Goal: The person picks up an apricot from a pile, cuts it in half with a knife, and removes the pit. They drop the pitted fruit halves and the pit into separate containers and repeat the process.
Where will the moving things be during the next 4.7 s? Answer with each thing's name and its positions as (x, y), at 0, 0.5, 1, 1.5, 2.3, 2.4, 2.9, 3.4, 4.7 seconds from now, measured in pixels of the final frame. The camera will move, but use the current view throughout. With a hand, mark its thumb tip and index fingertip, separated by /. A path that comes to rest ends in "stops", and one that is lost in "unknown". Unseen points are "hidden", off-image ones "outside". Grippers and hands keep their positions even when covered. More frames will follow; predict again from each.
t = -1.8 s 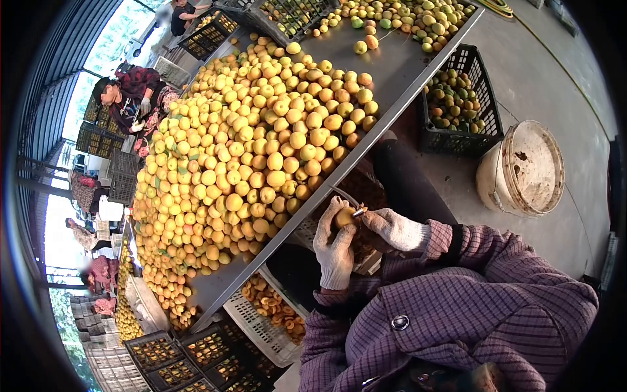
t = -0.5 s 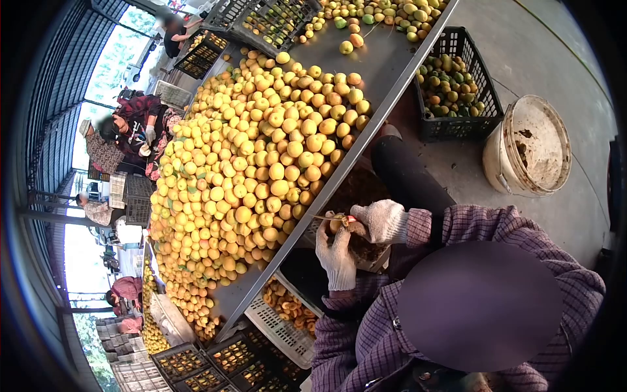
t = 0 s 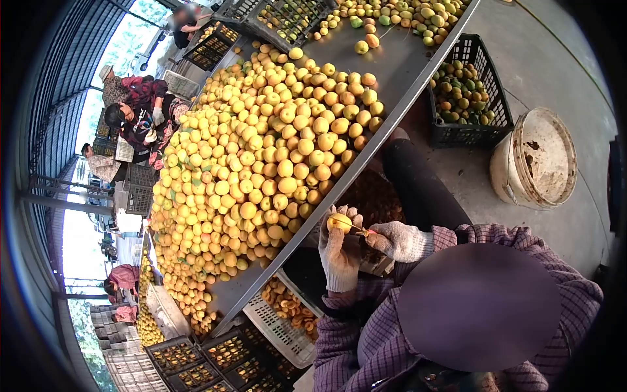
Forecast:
curved knife with red handle: (361, 231) (360, 229) (355, 220) (361, 218) (366, 216) (363, 214) (365, 212) (372, 211) (349, 232)
yellow apricot: (339, 223) (339, 222) (337, 213) (344, 215) (350, 212) (348, 210) (350, 206) (359, 208) hidden
left hand: (337, 230)/(337, 209) (336, 224)/(342, 208) (328, 215)/(346, 204) (334, 217)/(348, 200) (352, 213)/(358, 205) (349, 210)/(359, 205) (344, 206)/(359, 198) (349, 205)/(363, 201) (345, 218)/(366, 208)
right hand: (367, 241)/(367, 241) (364, 238)/(368, 238) (359, 230)/(365, 230) (363, 227)/(370, 232) (366, 222)/(372, 232) (367, 223)/(371, 230) (367, 222)/(373, 230) (370, 221)/(371, 220) (362, 244)/(354, 220)

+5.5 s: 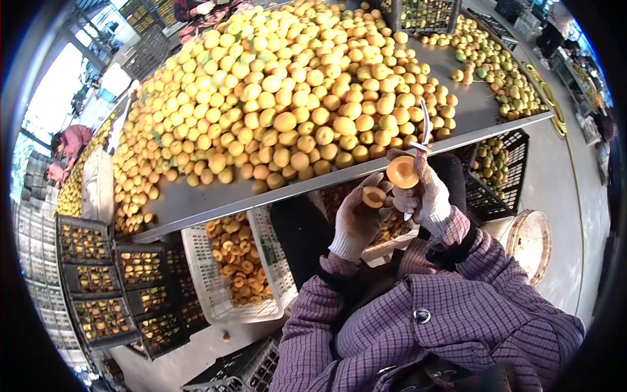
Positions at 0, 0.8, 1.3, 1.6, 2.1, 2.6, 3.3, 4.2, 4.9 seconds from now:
curved knife with red handle: (422, 147) (461, 156) (465, 158) (456, 158) (414, 188) (402, 200) (412, 198) (435, 192) (421, 205)
yellow apricot: (390, 182) (403, 211) (408, 211) (411, 212) (397, 190) hidden hidden hidden hidden
yellow apricot: hidden hidden hidden hidden hidden hidden (325, 137) (411, 163) (413, 188)
left hand: (359, 188)/(380, 179) (390, 183)/(403, 189) (394, 187)/(407, 191) (400, 182)/(414, 185) (388, 167)/(402, 176) (397, 173)/(402, 179) (335, 143)/(325, 129) (406, 162)/(409, 145) (419, 200)/(414, 170)
right hand: (417, 160)/(392, 169) (438, 161)/(432, 161) (451, 153)/(443, 168) (442, 150)/(437, 165) (410, 207)/(408, 179) (407, 214)/(403, 189) (415, 217)/(414, 196) (437, 202)/(426, 200) (427, 214)/(416, 214)

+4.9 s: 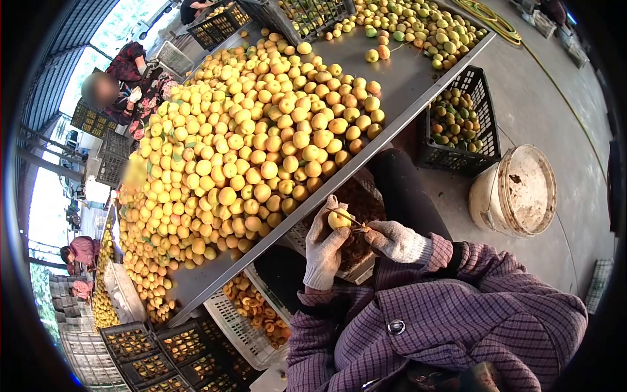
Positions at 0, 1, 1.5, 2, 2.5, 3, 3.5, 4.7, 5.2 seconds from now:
curved knife with red handle: (361, 226) (358, 229) (353, 221) (351, 220) (357, 220) (356, 221) (358, 215) (345, 228) (337, 226)
left hand: (347, 229)/(335, 200) (342, 226)/(328, 206) (344, 216)/(344, 202) (341, 217)/(349, 205) (342, 216)/(347, 203) (351, 223)/(356, 218) (343, 211)/(352, 202) (316, 219)/(347, 216) (325, 223)/(344, 214)
right hand: (366, 235)/(362, 234) (361, 239)/(363, 236) (355, 233)/(357, 231) (354, 233)/(350, 226) (354, 225)/(354, 236) (358, 230)/(360, 239) (357, 225)/(358, 230) (348, 241)/(348, 218) (344, 248)/(345, 214)

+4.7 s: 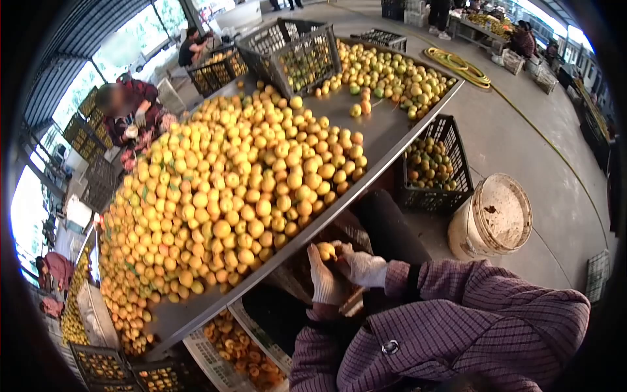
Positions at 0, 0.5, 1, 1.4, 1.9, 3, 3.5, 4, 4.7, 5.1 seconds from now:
curved knife with red handle: (336, 258) (332, 249) (340, 267) (323, 260) (362, 201) (366, 206) (361, 201) (371, 186) (340, 239) (345, 229)
yellow apricot: (325, 251) (336, 256) (331, 256) (327, 256) (321, 257) (339, 265) (337, 261) (326, 252) (319, 249) (312, 253)
left hand: (311, 246)/(339, 244) (319, 250)/(336, 242) (336, 249)/(352, 246) (317, 253)/(336, 245) (304, 252)/(330, 245) (311, 255)/(331, 249) (314, 255)/(322, 246) (304, 244)/(325, 239) (295, 240)/(321, 234) (293, 244)/(319, 236)
right hand: (340, 268)/(339, 248) (339, 269)/(338, 239) (353, 270)/(343, 244) (326, 268)/(326, 250) (360, 206)/(351, 220) (344, 214)/(340, 223) (346, 201)/(344, 217) (354, 191)/(351, 203) (338, 253)/(334, 233) (336, 246)/(333, 237)

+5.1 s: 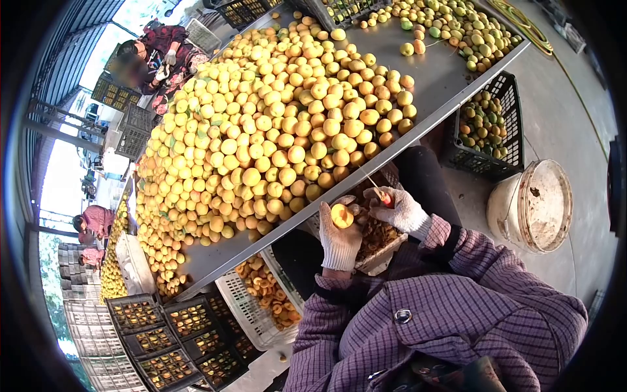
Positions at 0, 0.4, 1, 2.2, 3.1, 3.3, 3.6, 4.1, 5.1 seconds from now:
curved knife with red handle: (381, 194) (369, 210) (369, 212) (373, 209) (351, 214) (367, 194) (370, 214) stops
yellow apricot: (341, 216) (328, 227) hidden hidden hidden hidden hidden hidden hidden
yellow apricot: hidden hidden (241, 174) (360, 214) (342, 215) (340, 212) (352, 208) (355, 207) (364, 210)
left hand: (322, 203)/(351, 198) (311, 216)/(325, 211) (261, 182)/(241, 166) (349, 211)/(351, 195) (333, 209)/(336, 199) (334, 208)/(338, 198) (343, 209)/(349, 191) (350, 210)/(352, 189) (359, 207)/(371, 198)
right hand: (368, 212)/(366, 200) (360, 229)/(360, 221) (371, 228)/(373, 215) (376, 225)/(373, 222) (359, 222)/(366, 209) (369, 205)/(376, 201) (373, 228)/(372, 229) (370, 231)/(370, 231) (374, 226)/(372, 225)

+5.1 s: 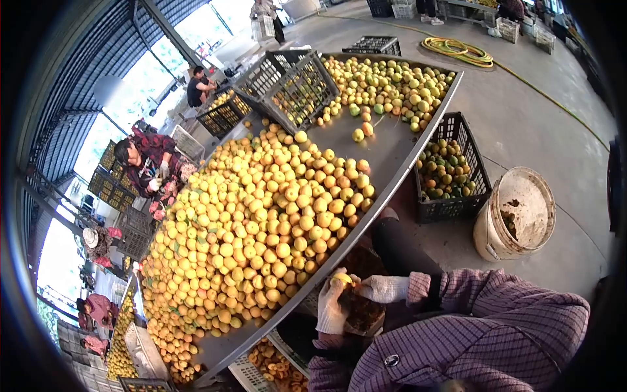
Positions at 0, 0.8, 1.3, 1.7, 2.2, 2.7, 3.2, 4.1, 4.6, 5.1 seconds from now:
curved knife with red handle: (355, 285) (350, 284) (351, 285) (351, 285) (350, 291) (339, 290) (342, 303) (337, 268) (353, 261) (344, 278)
yellow apricot: (341, 281) (338, 281) (339, 282) (339, 282) (338, 286) (351, 295) hidden hidden (339, 285) (347, 293)
left hand: (335, 280)/(346, 271) (327, 280)/(346, 273) (329, 281)/(344, 275) (328, 279)/(345, 274) (324, 285)/(348, 277) (370, 301)/(356, 284) (336, 287)/(363, 284) (337, 276)/(336, 268) (313, 289)/(328, 273) (332, 286)/(344, 277)
right hand: (356, 292)/(356, 293) (355, 294)/(361, 293) (353, 295)/(360, 296) (352, 294)/(359, 295) (354, 299)/(360, 293) (352, 305)/(348, 279) (357, 310)/(354, 290) (341, 277)/(342, 267) (354, 273)/(348, 275) (352, 289)/(347, 279)

